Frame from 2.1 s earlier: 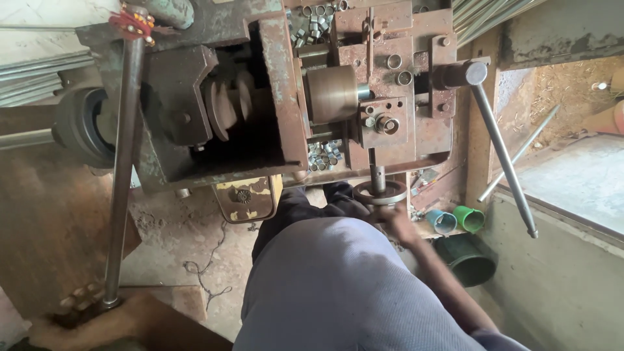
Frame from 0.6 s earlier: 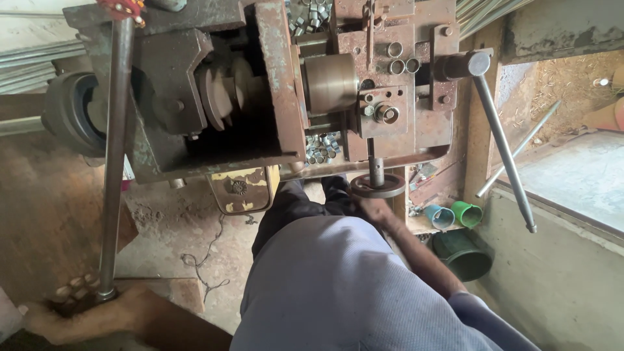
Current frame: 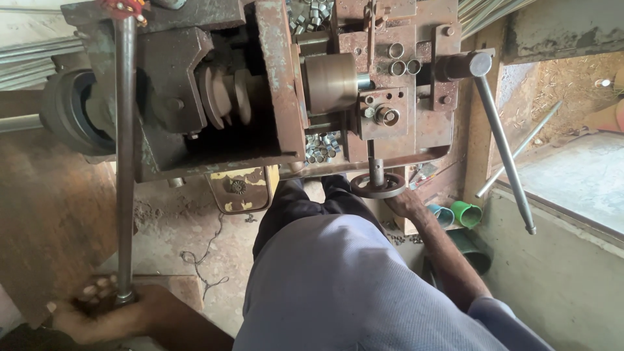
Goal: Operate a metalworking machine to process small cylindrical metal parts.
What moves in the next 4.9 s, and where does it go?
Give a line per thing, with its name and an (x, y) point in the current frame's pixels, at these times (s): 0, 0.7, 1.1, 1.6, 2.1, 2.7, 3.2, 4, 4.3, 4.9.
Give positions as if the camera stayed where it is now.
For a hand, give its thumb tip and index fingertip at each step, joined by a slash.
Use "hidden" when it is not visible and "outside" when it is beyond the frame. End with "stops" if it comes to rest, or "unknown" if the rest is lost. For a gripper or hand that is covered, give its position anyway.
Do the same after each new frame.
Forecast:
long steel lever with red ornament: (126, 154) (114, 157) stops
left hand: (82, 300)/(66, 297) (32, 320)/(63, 300) (35, 321)/(63, 300) (31, 321)/(65, 300) (65, 314)/(48, 297) (38, 322)/(62, 303) (68, 295)/(36, 302) (35, 328)/(77, 307) (60, 316)/(73, 292) (74, 293)/(32, 302)
right hand: (375, 194)/(368, 186) (371, 198)/(366, 207) (419, 179)/(395, 182) (357, 196)/(357, 195) (361, 200)/(354, 195) (385, 197)/(378, 192) (415, 180)/(392, 179) (373, 189)/(370, 185) (366, 202)/(365, 197) (390, 193)/(382, 186)

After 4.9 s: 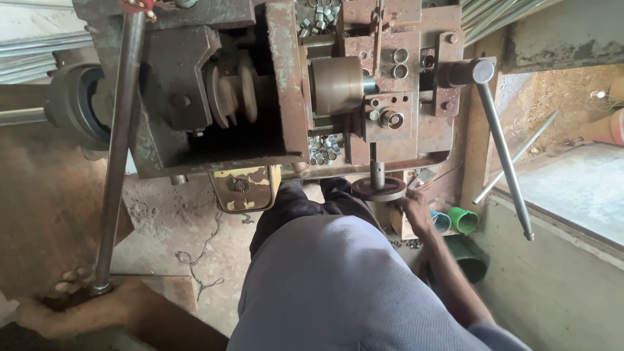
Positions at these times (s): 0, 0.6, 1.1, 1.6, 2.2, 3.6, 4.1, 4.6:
left hand: (70, 288)/(26, 295) (85, 278)/(34, 300) (75, 291)/(28, 301) (81, 278)/(27, 301) (77, 286)/(32, 301) (74, 293)/(34, 293) (74, 283)/(38, 286) (87, 283)/(27, 302)
right hand: (390, 199)/(382, 192) (419, 185)/(394, 183) (423, 184)/(394, 188) (389, 194)/(384, 198) (355, 202)/(353, 198) (378, 195)/(368, 204) (367, 206)/(365, 203) (373, 206)/(361, 206)

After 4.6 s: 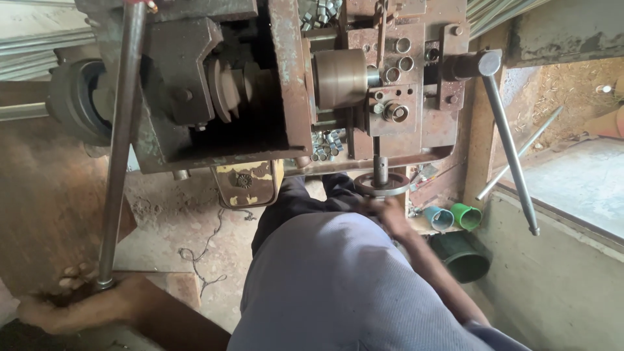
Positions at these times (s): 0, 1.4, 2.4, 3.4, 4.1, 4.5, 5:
left hand: (85, 280)/(25, 300) (84, 261)/(29, 294) (74, 281)/(25, 294) (73, 292)/(39, 295) (82, 276)/(35, 294) (70, 289)/(47, 291) (42, 325)/(67, 289)
right hand: (374, 200)/(362, 199) (354, 193)/(355, 199) (390, 197)/(382, 194) (423, 176)/(395, 181) (376, 202)/(370, 201) (367, 195)/(362, 184) (361, 196)/(360, 189)

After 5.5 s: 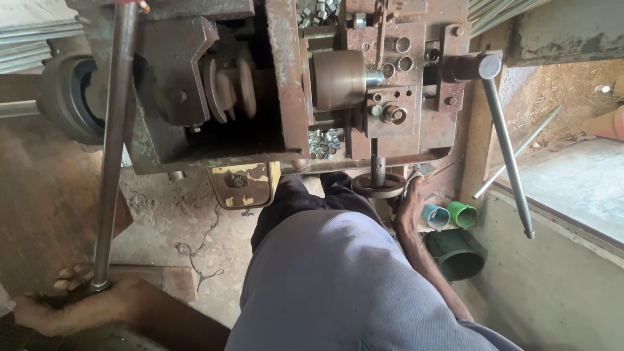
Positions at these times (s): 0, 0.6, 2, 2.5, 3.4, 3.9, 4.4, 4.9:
long steel lever with red ornament: (113, 145) (113, 144) (112, 144) (114, 144) (127, 144) (116, 147) stops
left hand: (55, 304)/(44, 286) (71, 275)/(29, 293) (45, 311)/(48, 279) (48, 304)/(44, 287) (84, 271)/(42, 293) (52, 317)/(44, 286) (71, 295)/(40, 289) (69, 292)/(34, 287)
right hand: (423, 179)/(396, 179) (353, 195)/(353, 190) (398, 184)/(378, 188) (424, 179)/(394, 184) (372, 189)/(366, 181) (384, 191)/(377, 187) (422, 181)/(395, 178) (422, 178)/(393, 180)

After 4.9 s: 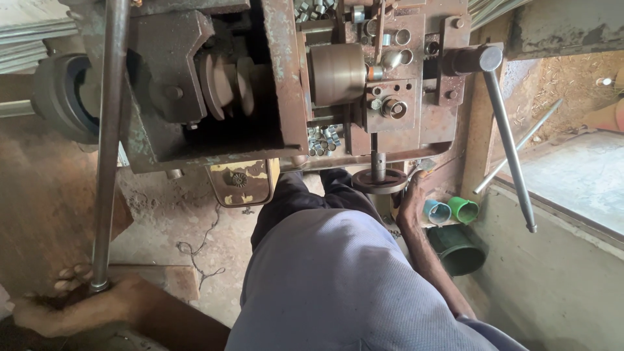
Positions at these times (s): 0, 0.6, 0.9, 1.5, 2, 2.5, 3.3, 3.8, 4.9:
long steel lever with red ornament: (108, 141) (116, 142) (124, 143) (115, 146) (113, 147) (114, 144) (125, 147) (111, 146) (114, 143)
left hand: (65, 292)/(28, 287) (75, 272)/(36, 290) (92, 272)/(46, 294) (66, 278)/(24, 293) (70, 287)/(31, 297) (49, 307)/(23, 293) (90, 278)/(45, 293) (71, 290)/(38, 296) (80, 280)/(29, 296)
right hand: (423, 173)/(394, 176) (388, 200)/(379, 203) (370, 185)/(366, 179) (362, 189)/(364, 185) (424, 177)/(396, 179) (407, 179)/(385, 184) (374, 191)/(366, 180) (379, 186)/(378, 177) (399, 181)/(379, 178)

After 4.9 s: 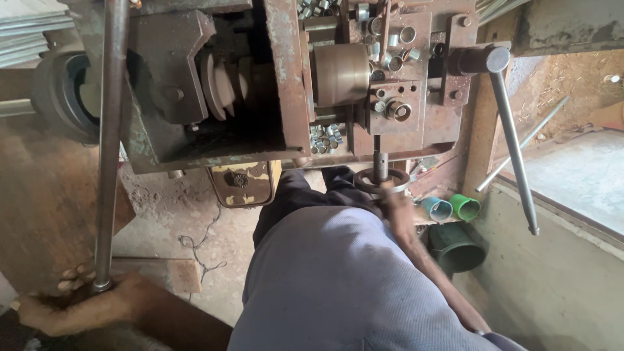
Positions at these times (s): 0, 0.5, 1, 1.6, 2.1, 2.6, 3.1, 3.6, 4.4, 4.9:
left hand: (76, 280)/(25, 297) (73, 272)/(30, 297) (91, 279)/(29, 297) (36, 312)/(33, 293) (71, 288)/(22, 300) (92, 290)/(27, 297) (84, 276)/(41, 295) (54, 312)/(49, 284) (75, 301)/(38, 290) (30, 315)/(42, 284)
right hand: (399, 179)/(379, 175) (380, 204)/(369, 204) (375, 193)/(357, 196) (401, 181)/(383, 195) (424, 174)/(395, 185) (358, 187)/(360, 186) (364, 191)/(358, 181) (393, 193)/(391, 173) (427, 174)/(395, 181) (358, 189)/(355, 189)

